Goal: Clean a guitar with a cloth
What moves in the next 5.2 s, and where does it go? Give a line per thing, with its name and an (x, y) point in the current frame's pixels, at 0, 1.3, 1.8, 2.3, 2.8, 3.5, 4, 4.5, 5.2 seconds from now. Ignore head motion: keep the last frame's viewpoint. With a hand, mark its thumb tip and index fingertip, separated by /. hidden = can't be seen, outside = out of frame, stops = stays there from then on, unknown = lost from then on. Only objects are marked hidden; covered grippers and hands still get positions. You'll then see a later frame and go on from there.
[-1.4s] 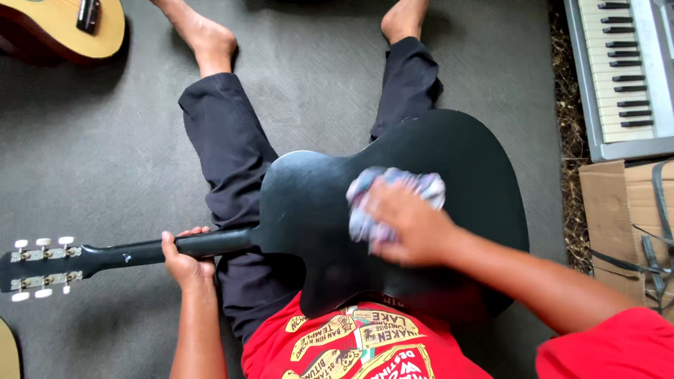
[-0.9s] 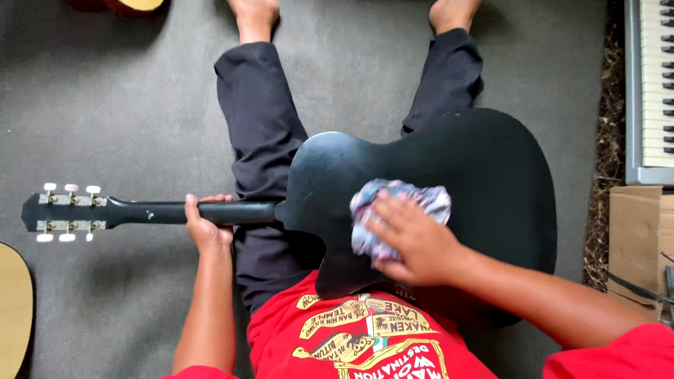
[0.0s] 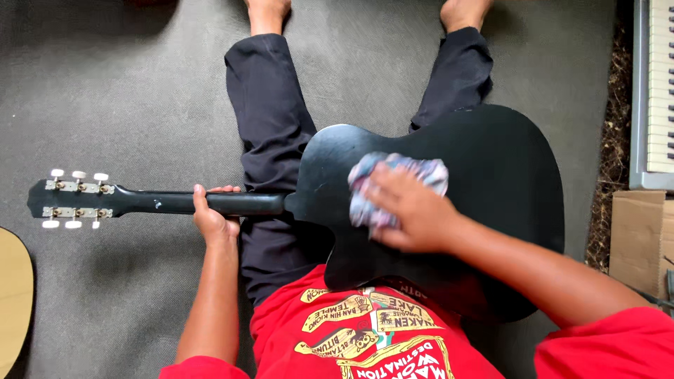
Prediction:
black acoustic guitar: (345, 205) (377, 181) (375, 243) (375, 211) (393, 189) (395, 192) (397, 196) (376, 216) (378, 207)
blue and pink patterned cloth: (392, 183) (344, 218) (351, 167) (348, 134) (326, 201) (327, 203) (321, 190) (331, 137) (330, 125)
right hand: (374, 235)/(364, 192) (344, 273)/(322, 236) (338, 217)/(324, 174) (333, 178)/(320, 137) (321, 256)/(300, 218) (322, 259)/(302, 219) (318, 250)/(304, 204) (315, 179)/(315, 138) (323, 159)/(325, 118)

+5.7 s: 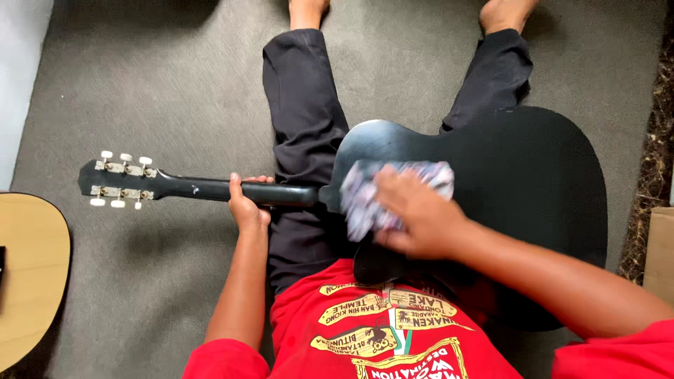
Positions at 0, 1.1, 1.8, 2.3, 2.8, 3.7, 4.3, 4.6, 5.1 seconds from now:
black acoustic guitar: (458, 205) (416, 211) (452, 193) (479, 180) (494, 156) (492, 122) (486, 181) (481, 192) (482, 189)
blue and pink patterned cloth: (388, 192) (603, 180) hidden hidden (654, 205) (399, 193) (345, 177) (349, 180) (356, 181)
left hand: (235, 173)/(255, 179) (207, 193)/(236, 173) (203, 172)/(237, 164) (225, 161)/(247, 170) (270, 164)/(277, 176) (277, 164)/(287, 168) (277, 186)/(283, 195) (279, 197)/(285, 205) (281, 198)/(289, 204)
right hand: (379, 241)/(375, 196) (641, 179)/(631, 182) (673, 169)/(651, 173) unknown

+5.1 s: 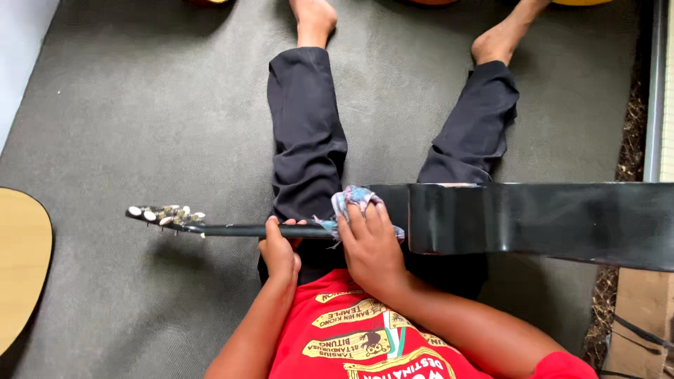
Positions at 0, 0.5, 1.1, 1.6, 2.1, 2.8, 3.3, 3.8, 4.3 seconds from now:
black acoustic guitar: (469, 218) (465, 216) (449, 211) (452, 211) (451, 207) (455, 206) (454, 195) (448, 197) (456, 196)
blue and pink patterned cloth: (354, 204) (360, 195) (364, 199) (356, 221) (367, 167) (362, 171) (368, 154) (310, 212) (332, 208)
right hand: (343, 235)/(340, 213) (341, 223)/(341, 203) (349, 225)/(348, 208) (351, 254)/(345, 230) (340, 202)/(349, 177) (347, 204)/(349, 178) (348, 185)/(354, 161) (306, 239)/(295, 221) (325, 229)/(328, 214)

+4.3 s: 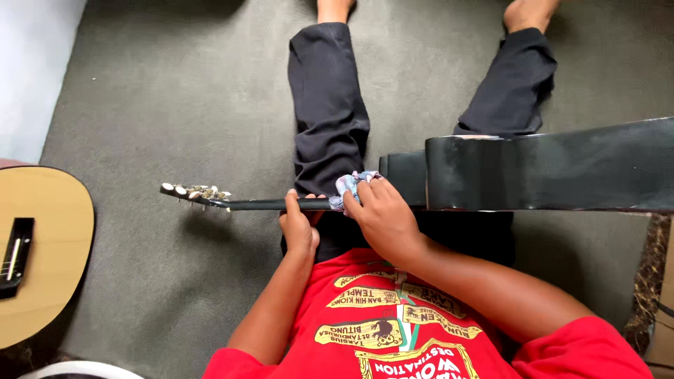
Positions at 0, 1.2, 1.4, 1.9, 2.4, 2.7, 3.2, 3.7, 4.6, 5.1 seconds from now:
black acoustic guitar: (484, 175) (424, 180) (422, 177) (423, 182) (424, 185) (418, 207) (490, 192) (459, 177) (420, 165) (362, 176)
blue and pink patterned cloth: (354, 186) (322, 238) (319, 234) (309, 257) (318, 202) (312, 219) (370, 177) (347, 156) (317, 141) (412, 137)
left hand: (294, 188)/(299, 198) (216, 198)/(224, 210) (209, 194)/(217, 205) (194, 196)/(203, 203) (197, 205)/(207, 211) (173, 210)/(182, 217) (168, 212)/(177, 214) (165, 214)/(181, 218) (169, 209)/(185, 213) (169, 209)/(177, 213)
right hand: (347, 207)/(350, 193) (338, 265)/(331, 247) (339, 264)/(328, 246) (339, 287)/(320, 271) (330, 245)/(318, 222) (330, 263)/(315, 243) (423, 221)/(410, 178) (341, 222)/(359, 159) (287, 208)/(325, 134) (363, 213)/(403, 140)

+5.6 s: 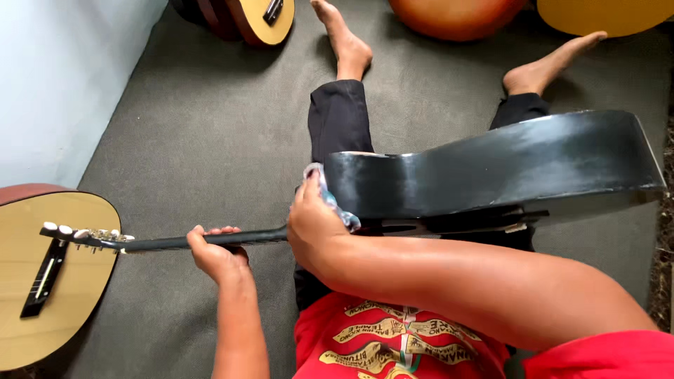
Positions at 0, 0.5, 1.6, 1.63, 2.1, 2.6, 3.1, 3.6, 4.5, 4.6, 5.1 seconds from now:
black acoustic guitar: (405, 189) (405, 182) (406, 200) (407, 198) (373, 209) (427, 203) (435, 207) (381, 202) (360, 204) (358, 204) (396, 204)
blue and pink patterned cloth: (331, 198) (329, 183) (318, 241) (308, 240) (410, 188) (334, 194) (341, 195) (440, 180) (402, 179) (396, 177) (468, 166)
left hand: (199, 225)/(208, 235) (198, 224)/(208, 235) (201, 232)/(207, 241) (201, 234)/(206, 239) (201, 236)/(208, 239) (180, 235)/(190, 240) (204, 240)/(222, 235) (230, 226)/(241, 232) stops
right hand: (294, 227)/(304, 204) (300, 222)/(315, 209) (290, 272)/(297, 268) (283, 274)/(292, 274) (415, 219)/(408, 184) (323, 258)/(334, 188) (342, 258)/(346, 183) (428, 221)/(432, 178) (398, 223)/(400, 181) (399, 226)/(400, 180) (440, 204)/(455, 158)

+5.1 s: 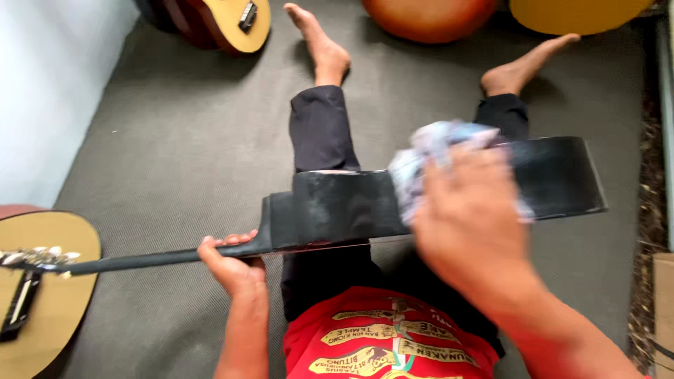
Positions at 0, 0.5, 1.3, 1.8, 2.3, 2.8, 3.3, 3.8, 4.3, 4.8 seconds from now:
black acoustic guitar: (379, 205) (436, 194) (378, 214) (405, 187) (418, 181) (351, 205) (394, 193) (382, 186) (380, 194) (399, 197)
blue and pink patterned cloth: (442, 163) (355, 187) (423, 182) (316, 171) (343, 173) (383, 176) (292, 177) (302, 224) (294, 231) (300, 186)
left hand: (210, 239)/(222, 245) (211, 237)/(222, 243) (208, 243)/(219, 248) (208, 236)/(219, 242) (213, 235)/(227, 240) (211, 236)/(222, 242) (209, 237)/(228, 240) (209, 224)/(222, 237) (208, 230)/(224, 241) (206, 241)/(218, 247)
right hand: (417, 203)/(429, 156) (334, 245)/(353, 185) (383, 237)/(427, 172) (273, 231)/(316, 154) (299, 236)/(337, 162) (346, 229)/(395, 170) (252, 242)/(283, 181) (269, 251)/(281, 226) (256, 264)/(265, 248) (280, 200)/(287, 192)

